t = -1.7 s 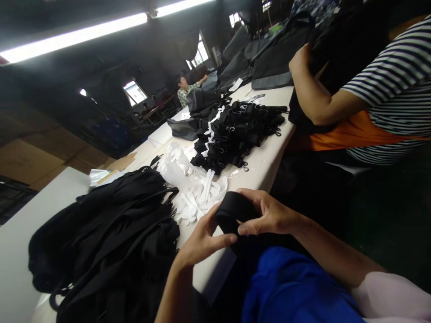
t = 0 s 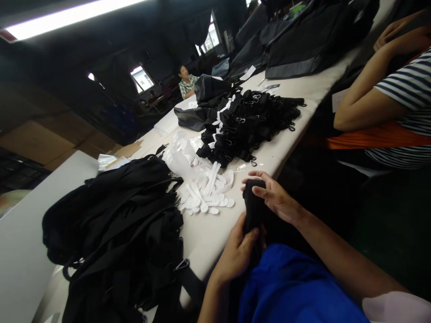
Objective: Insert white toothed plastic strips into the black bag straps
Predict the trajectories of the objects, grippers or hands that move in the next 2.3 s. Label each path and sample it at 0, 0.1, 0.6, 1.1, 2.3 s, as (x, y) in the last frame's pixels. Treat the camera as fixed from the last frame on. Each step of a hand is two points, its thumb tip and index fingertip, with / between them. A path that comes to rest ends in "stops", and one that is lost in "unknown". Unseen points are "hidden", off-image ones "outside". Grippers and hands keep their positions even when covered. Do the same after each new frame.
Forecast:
black bag strap with hooks: (254, 208) (258, 210) (189, 194) (170, 198) (173, 196)
white toothed plastic strip: hidden hidden hidden (209, 186) (182, 198)
left hand: (259, 227)/(262, 226) (262, 228)/(264, 228) (190, 197)/(194, 196) (170, 199)/(175, 197) (172, 199)/(180, 199)
right hand: (252, 189)/(250, 179) (253, 188)/(246, 182) (215, 174)/(215, 176) (213, 180)/(210, 180) (180, 197)/(184, 192)

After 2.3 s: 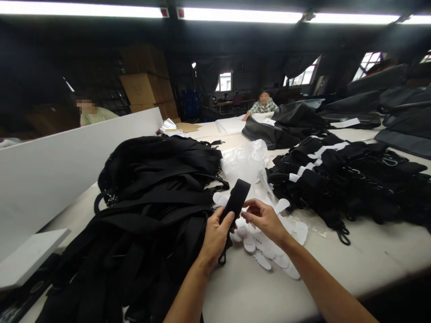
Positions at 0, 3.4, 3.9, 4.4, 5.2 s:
black bag strap with hooks: (234, 206) (250, 216) (248, 220) (241, 227) (241, 241)
white toothed plastic strip: (241, 216) hidden (241, 226) (238, 221) (238, 221)
right hand: (243, 214)/(244, 209) (238, 228)/(238, 222) (241, 230)/(238, 222) (241, 222)/(242, 225) (238, 217)/(240, 225)

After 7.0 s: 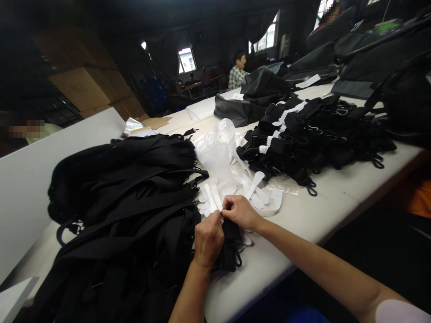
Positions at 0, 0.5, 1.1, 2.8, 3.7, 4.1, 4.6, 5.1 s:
black bag strap with hooks: (230, 238) (229, 234) (222, 230) (285, 111) hidden hidden hidden hidden
white toothed plastic strip: (222, 214) (222, 210) (215, 211) (284, 114) hidden hidden hidden hidden
black bag strap with hooks: hidden hidden hidden hidden (131, 223) (119, 225) (100, 258) (148, 220)
left hand: (218, 216)/(223, 221) (219, 208)/(220, 212) (211, 209)/(213, 213) unknown
right hand: (223, 212)/(225, 213) (222, 211)/(223, 213) (214, 207)/(220, 210) (295, 94)/(299, 91) (176, 203)/(178, 194) (167, 175)/(160, 174) (176, 162)/(166, 163) (201, 209)/(198, 193)

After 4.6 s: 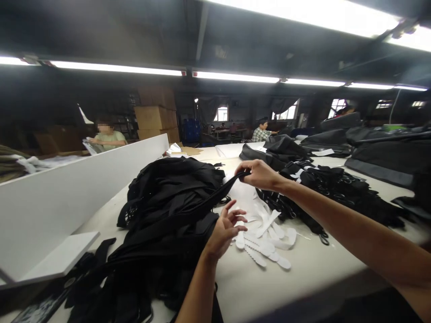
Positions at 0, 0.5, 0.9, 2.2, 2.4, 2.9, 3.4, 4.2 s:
black bag strap with hooks: (189, 215) (212, 206) (194, 168) outside outside outside outside (351, 307)
left hand: (238, 228)/(237, 206) (205, 204)/(204, 197) (168, 154)/(168, 159) (410, 233)/(398, 223) outside outside outside (321, 250)/(312, 240)
right hand: (241, 177)/(235, 176) (242, 211)/(239, 203) (224, 184)/(227, 187) outside outside outside unknown

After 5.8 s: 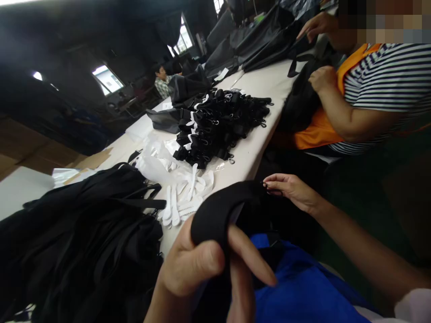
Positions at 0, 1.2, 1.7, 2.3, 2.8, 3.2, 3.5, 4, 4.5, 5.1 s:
black bag strap with hooks: (229, 205) (204, 197) (196, 205) (203, 200) (218, 198) (233, 192) (236, 176) (240, 179) (218, 191) (197, 196)
left hand: (225, 248)/(268, 281) (172, 158)/(180, 148) (151, 173)/(155, 160) (176, 171)/(169, 161) (182, 187)/(191, 194) (237, 216)/(229, 186) (232, 188)/(231, 174) (244, 198)/(240, 174) (218, 202)/(219, 188) (197, 198)/(207, 196)
right hand: (267, 178)/(267, 177) (234, 216)/(225, 226) (232, 217)/(225, 232) (230, 231)/(221, 229) (247, 214)/(237, 218) (250, 200)/(233, 204) (234, 174)/(224, 167) (236, 166)/(229, 165) (220, 179)/(226, 178) (185, 180)/(188, 179)

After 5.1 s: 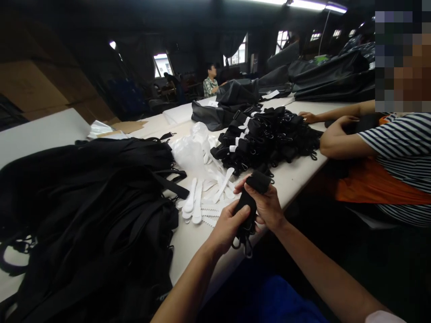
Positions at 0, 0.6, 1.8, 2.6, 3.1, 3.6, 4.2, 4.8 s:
black bag strap with hooks: (249, 205) (185, 184) (195, 185) (192, 187) (199, 191) (204, 210) (202, 207) (201, 202)
white toothed plastic strip: (224, 185) (222, 181) (186, 187) (194, 192) (196, 189) (205, 201) (202, 197) (197, 194)
left hand: (250, 207)/(254, 209) (187, 186)/(191, 187) (197, 189)/(200, 192) (194, 192)/(195, 194) (203, 197)/(201, 190) (202, 194)/(200, 190) (195, 190)/(199, 193) (195, 192)/(198, 197)
right hand: (246, 183)/(243, 182) (219, 178)/(225, 182) (201, 188)/(201, 192) (201, 190)/(194, 192) (197, 191)/(201, 192) stops

